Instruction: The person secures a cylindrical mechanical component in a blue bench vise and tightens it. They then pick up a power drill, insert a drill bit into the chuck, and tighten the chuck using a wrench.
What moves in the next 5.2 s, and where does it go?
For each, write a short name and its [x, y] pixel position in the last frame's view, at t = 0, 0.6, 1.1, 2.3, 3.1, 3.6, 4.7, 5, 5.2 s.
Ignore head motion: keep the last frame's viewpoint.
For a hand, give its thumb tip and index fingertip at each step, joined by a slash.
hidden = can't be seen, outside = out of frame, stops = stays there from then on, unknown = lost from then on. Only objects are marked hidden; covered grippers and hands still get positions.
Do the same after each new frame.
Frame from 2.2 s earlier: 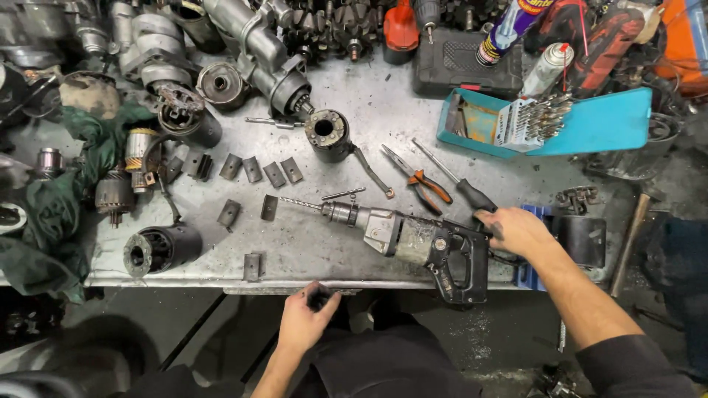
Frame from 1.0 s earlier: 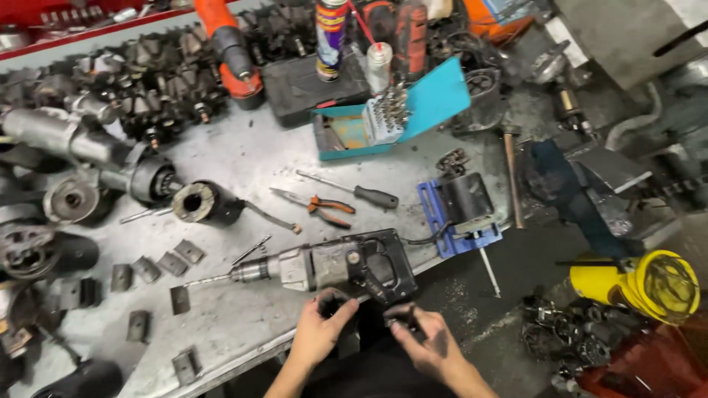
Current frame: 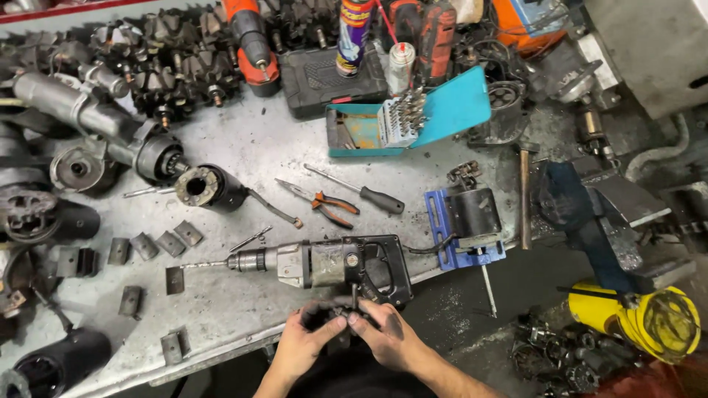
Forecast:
T-handle chuck key: [354, 306] [270, 311] [237, 286] [244, 266] [237, 260] [225, 261] [261, 281] hidden hidden
silver twist drill bit: [204, 264] [204, 264] [207, 260] [214, 251] [217, 244] [211, 241] [216, 240] stops
left hand: [344, 323]/[345, 313] [282, 319]/[271, 306] [240, 288]/[231, 280] [243, 264]/[235, 252] [247, 240]/[252, 253] [226, 241]/[240, 250] [258, 287]/[245, 279] [262, 245]/[265, 249] [262, 241]/[261, 247]
right hand: [351, 318]/[340, 306] [291, 338]/[287, 295] [306, 270]/[312, 233] [305, 274]/[313, 235] [306, 274]/[317, 233] [305, 290]/[319, 233] stops

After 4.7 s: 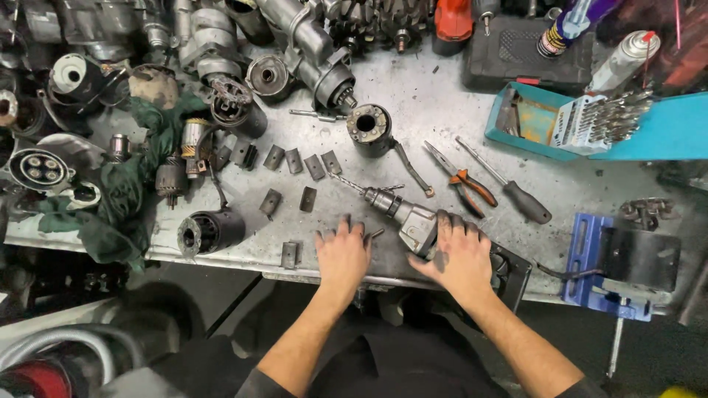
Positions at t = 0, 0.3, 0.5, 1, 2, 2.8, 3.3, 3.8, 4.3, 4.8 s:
T-handle chuck key: [371, 237] hidden hidden hidden hidden hidden hidden hidden [354, 244] [354, 248]
silver twist drill bit: [347, 184] [348, 186] [347, 185] [344, 190] [338, 200] [330, 203] [328, 207] [323, 214] [328, 217] [333, 220]
left hand: [369, 241]/[360, 229] [385, 204]/[384, 208] [386, 200]/[382, 205] [392, 202]/[387, 206] [385, 211]/[378, 210] [372, 220]/[376, 215] [375, 215]/[375, 211] [370, 224]/[373, 217] [339, 227]/[340, 221] [354, 268]/[342, 249]
right hand: [411, 262]/[446, 214] [411, 263]/[447, 215] [412, 265]/[448, 215] [415, 266]/[445, 218] [414, 269]/[443, 222] [415, 272]/[440, 222] stops

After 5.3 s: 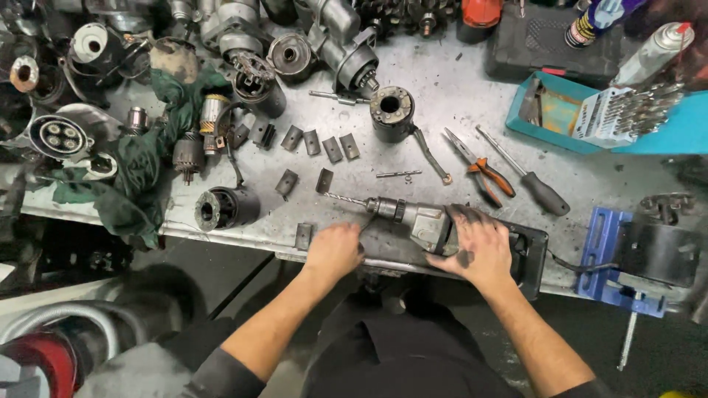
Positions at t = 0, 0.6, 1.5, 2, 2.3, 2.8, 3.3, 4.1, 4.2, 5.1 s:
T-handle chuck key: [362, 231] [372, 184] [383, 197] [381, 196] [382, 199] [384, 197] [378, 193] [370, 199] [369, 197] [347, 177]
left hand: [354, 246]/[353, 232] [370, 190]/[368, 180] [370, 187]/[384, 186] [368, 195]/[380, 187] [376, 205]/[376, 190] [378, 199]/[372, 195] [379, 187]/[374, 180] [364, 202]/[373, 192] [361, 199]/[367, 192] [346, 149]/[339, 168]

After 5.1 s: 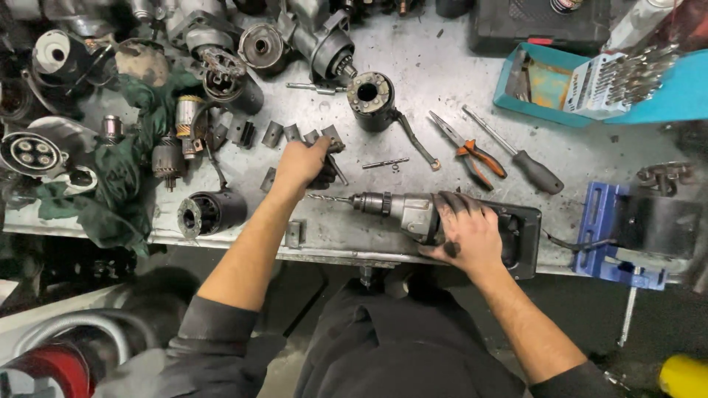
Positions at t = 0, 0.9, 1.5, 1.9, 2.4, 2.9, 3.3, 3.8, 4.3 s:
T-handle chuck key: [332, 166] [322, 123] stops
silver twist drill bit: [329, 198] [326, 196] [324, 194] [323, 194] [325, 194] [326, 196] [324, 196] [323, 194] [343, 170]
left hand: [328, 137]/[323, 157] [365, 216]/[365, 192] [374, 204]/[375, 198] [372, 219]/[380, 194] [371, 208]/[377, 197] [373, 207]/[376, 199] [374, 209]/[385, 189] [379, 224]/[382, 186] [380, 192]/[380, 198]
right hand: [423, 252]/[438, 194] [419, 251]/[437, 195] [421, 251]/[440, 194] [420, 249]/[439, 193] [420, 250]/[440, 194] [423, 252]/[441, 195] [424, 251]/[441, 194] [501, 217]/[551, 211] [502, 249]/[528, 241]

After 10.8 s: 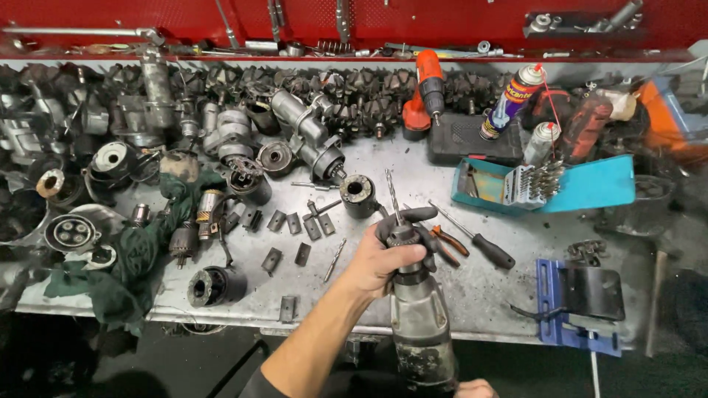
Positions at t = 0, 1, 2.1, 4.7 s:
grey and black corded power drill: [421, 337] [444, 347] [444, 351] [460, 365]
darker twist drill bit: [393, 195] [445, 222] [444, 217] [480, 228]
left hand: [423, 254]/[431, 215] [476, 299]/[472, 250] [478, 302]/[457, 233] [504, 333]/[505, 261]

